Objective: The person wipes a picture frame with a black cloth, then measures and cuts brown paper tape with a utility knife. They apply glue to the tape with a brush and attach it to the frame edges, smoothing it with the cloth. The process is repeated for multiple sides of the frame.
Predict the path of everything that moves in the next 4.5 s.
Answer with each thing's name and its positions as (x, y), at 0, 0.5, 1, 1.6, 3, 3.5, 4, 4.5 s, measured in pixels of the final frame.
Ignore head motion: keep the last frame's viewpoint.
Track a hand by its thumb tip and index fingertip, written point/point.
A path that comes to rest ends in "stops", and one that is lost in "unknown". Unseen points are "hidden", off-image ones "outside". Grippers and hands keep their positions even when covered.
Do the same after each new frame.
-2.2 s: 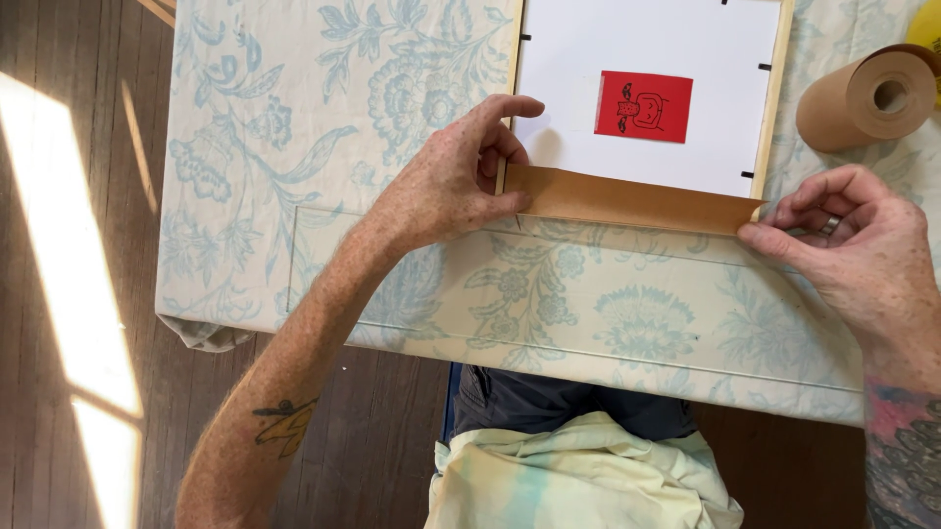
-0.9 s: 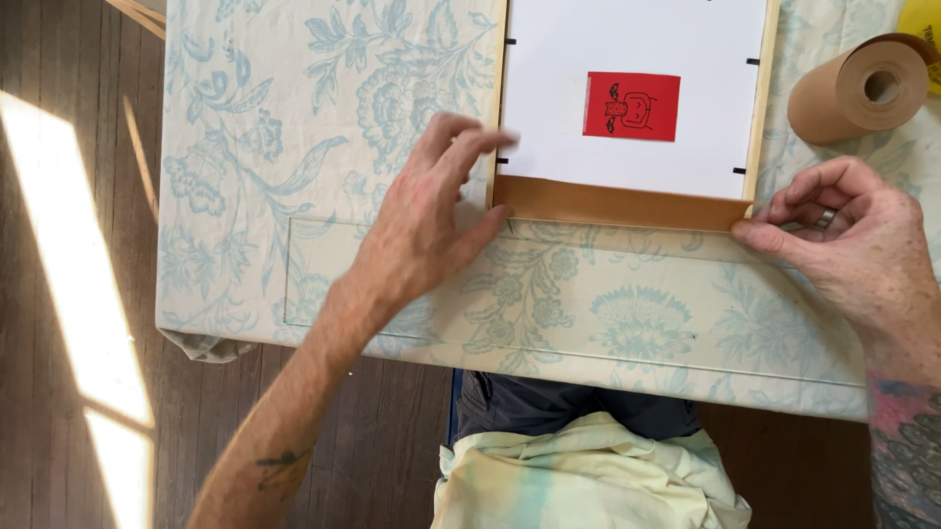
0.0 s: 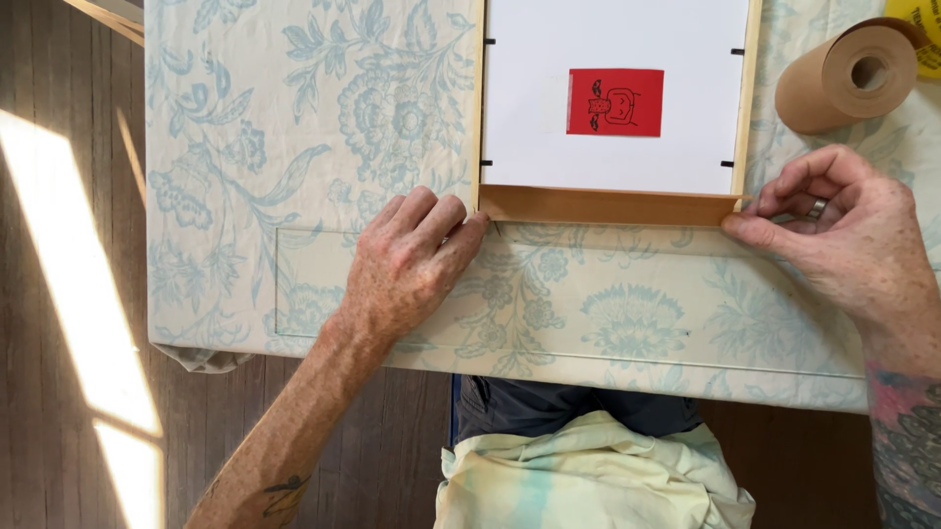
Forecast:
left hand: (462, 207)/(473, 217) (474, 210)/(471, 222) (561, 271)/(541, 214) (545, 269)/(532, 213) outside/(784, 247) unknown
right hand: (731, 227)/(779, 193) (733, 231)/(775, 202) (611, 285)/(592, 252) (628, 286)/(617, 243) (578, 520)/(603, 440) outside/(683, 350) (579, 454)/(554, 387) (706, 225)/(710, 221)

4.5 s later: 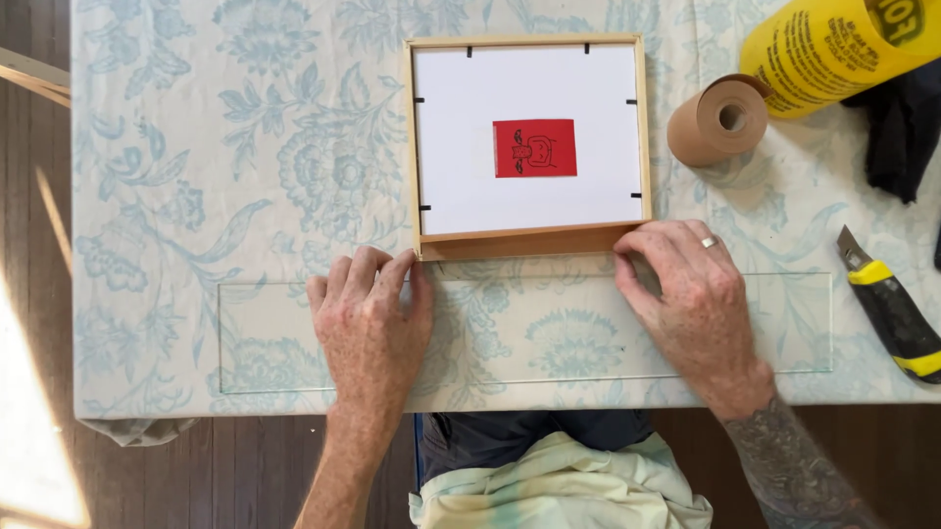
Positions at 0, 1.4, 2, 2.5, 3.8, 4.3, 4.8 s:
cut strip of brown paper tape: (529, 242) (566, 235) (537, 239) (540, 238) (565, 232) (541, 236) (538, 238)
left hand: (414, 271)/(417, 259) (413, 258)/(410, 284) (425, 270)/(440, 257) (425, 271)/(440, 258) (420, 261)/(424, 255) (427, 260)/(428, 270) (431, 264)/(426, 268)
right hand: (620, 254)/(622, 251) (485, 273)/(477, 249) (561, 259)/(565, 249) (579, 264)/(585, 250) (472, 272)/(462, 252) (595, 260)/(594, 250) (625, 251)/(625, 245)

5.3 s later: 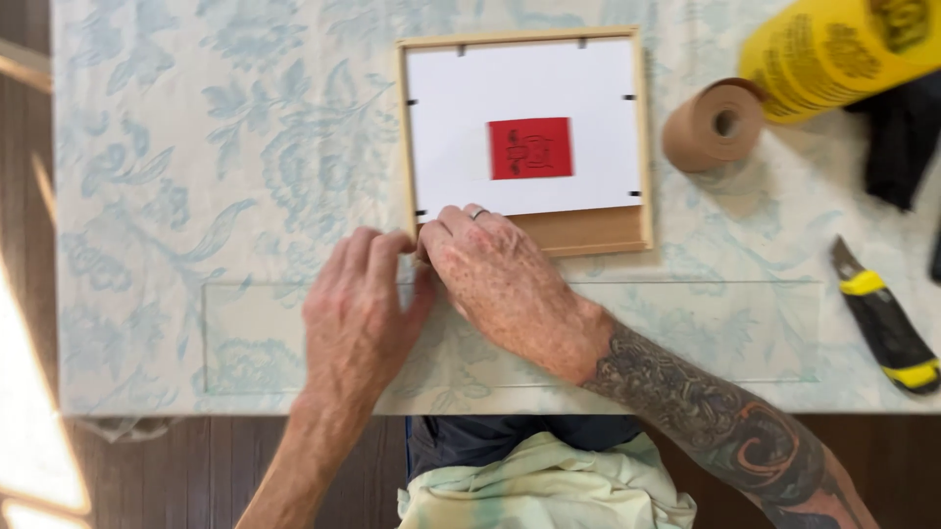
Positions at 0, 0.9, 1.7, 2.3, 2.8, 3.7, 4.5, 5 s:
cut strip of brown paper tape: (544, 234) (512, 221) stops
black cloth: (898, 143) hidden (634, 217) (556, 190) (471, 188) (509, 168) (623, 151) (674, 153)

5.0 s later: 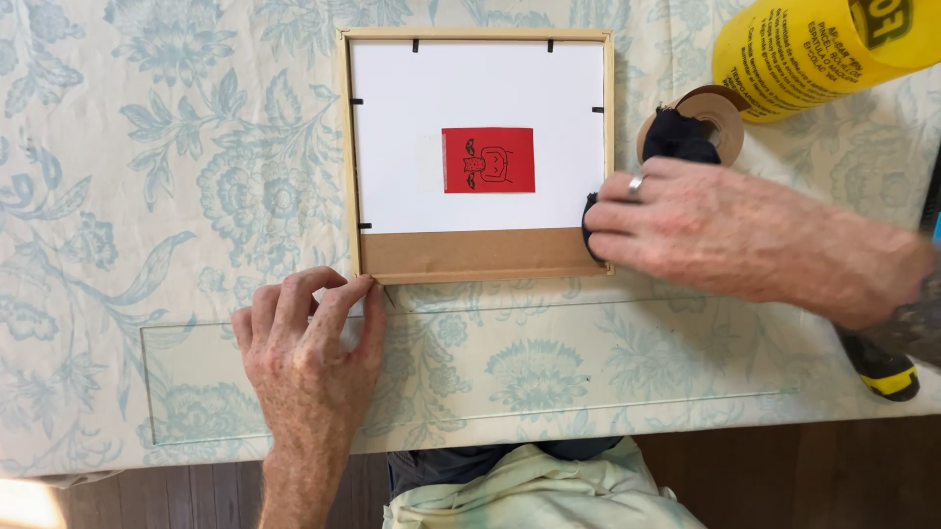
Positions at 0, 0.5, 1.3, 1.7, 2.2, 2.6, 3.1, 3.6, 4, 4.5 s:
black cloth: (654, 159) (638, 150) (606, 256) (559, 256) (432, 282) (404, 280) (606, 251) (479, 232) (469, 170) (613, 194)
left hand: (367, 282)/(368, 288) (365, 281)/(366, 289) (361, 281)/(364, 277) (357, 274)/(348, 248) (324, 289)/(330, 224) (337, 307)/(337, 225) (360, 305)/(324, 235) (331, 271)/(306, 220) (337, 280)/(325, 219) (357, 289)/(355, 230)
right hand: (646, 250)/(611, 239) (644, 236)/(604, 229) (614, 284)/(594, 253) (548, 282)/(540, 265) (404, 299)/(392, 268) (385, 293)/(390, 272) (613, 283)/(581, 262) (495, 262)/(463, 263) (386, 268)/(359, 262) (626, 266)/(610, 268)

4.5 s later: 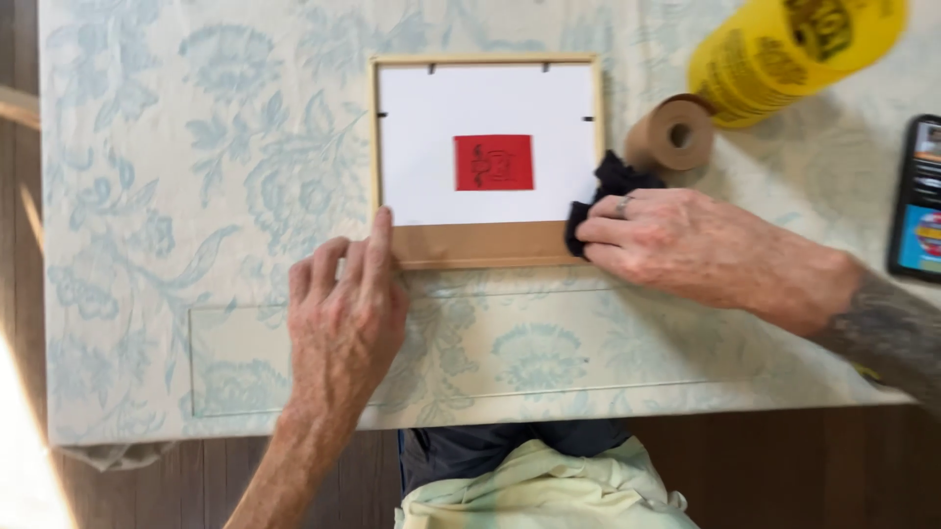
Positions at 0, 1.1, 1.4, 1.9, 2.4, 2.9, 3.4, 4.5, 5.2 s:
wooden picture frame with red drawing: (490, 160) (490, 160) (432, 46) (472, 113) (483, 156) stops
cut strip of brown paper tape: (490, 245) (490, 245) (385, 180) outside (506, 67) (474, 74) stops
roll of brown paper tape: (670, 137) (670, 137) (670, 137) (670, 137) (670, 137) (670, 137) (670, 137) (539, 250) (492, 222)
black cloth: (606, 191) (780, 197) stops
left hand: (381, 270)/(381, 215) (547, 293)/(520, 275) (449, 255)/(397, 191) outside (455, 58)/(465, 53) (311, 101)/(318, 58) (583, 149)/(568, 82) (450, 247)/(447, 203) (365, 225)/(356, 208)
right hand: (618, 250)/(604, 253) (445, 75)/(452, 34) (511, 20)/outside (560, 297)/(520, 231) (576, 280)/(528, 245) (677, 373)/(649, 361) (701, 360)/(678, 345) (503, 298)/(526, 206) (464, 271)/(469, 194)

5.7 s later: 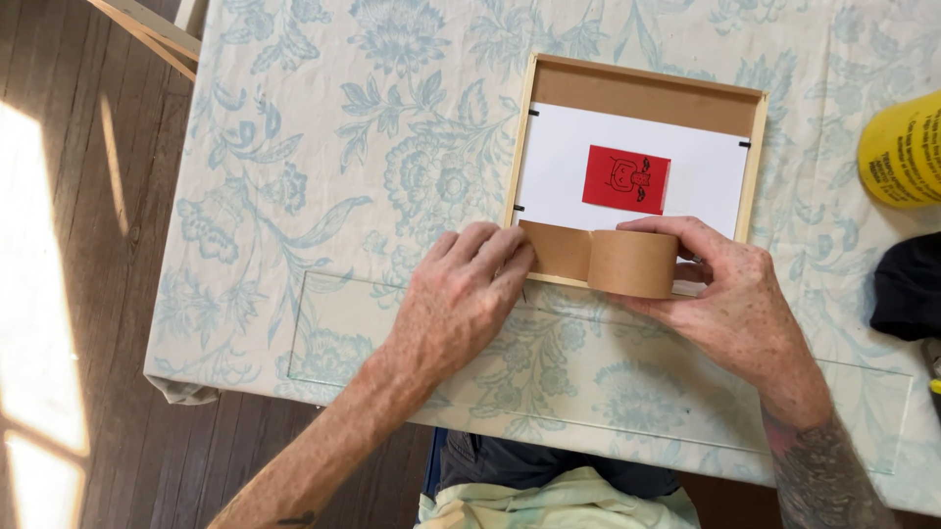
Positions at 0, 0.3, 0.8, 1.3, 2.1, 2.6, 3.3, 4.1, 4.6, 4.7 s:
roll of brown paper tape: (632, 263) (631, 263) (630, 263) (632, 263) (634, 261) (738, 275) (823, 296) hidden hidden hidden
left hand: (516, 265)/(522, 245) (504, 277)/(525, 252) (503, 282)/(524, 252) (510, 277)/(522, 259) (506, 281)/(522, 260) (534, 271)/(527, 271) (524, 263)/(520, 257) (518, 260)/(514, 248) stops
right hand: (614, 302)/(623, 230) (614, 304)/(622, 228) (612, 300)/(622, 225) (613, 302)/(622, 226) (616, 301)/(626, 225) (724, 322)/(732, 242) (815, 339)/(817, 262) (722, 293)/(716, 269) (722, 282)/(724, 259) (725, 277)/(724, 259)

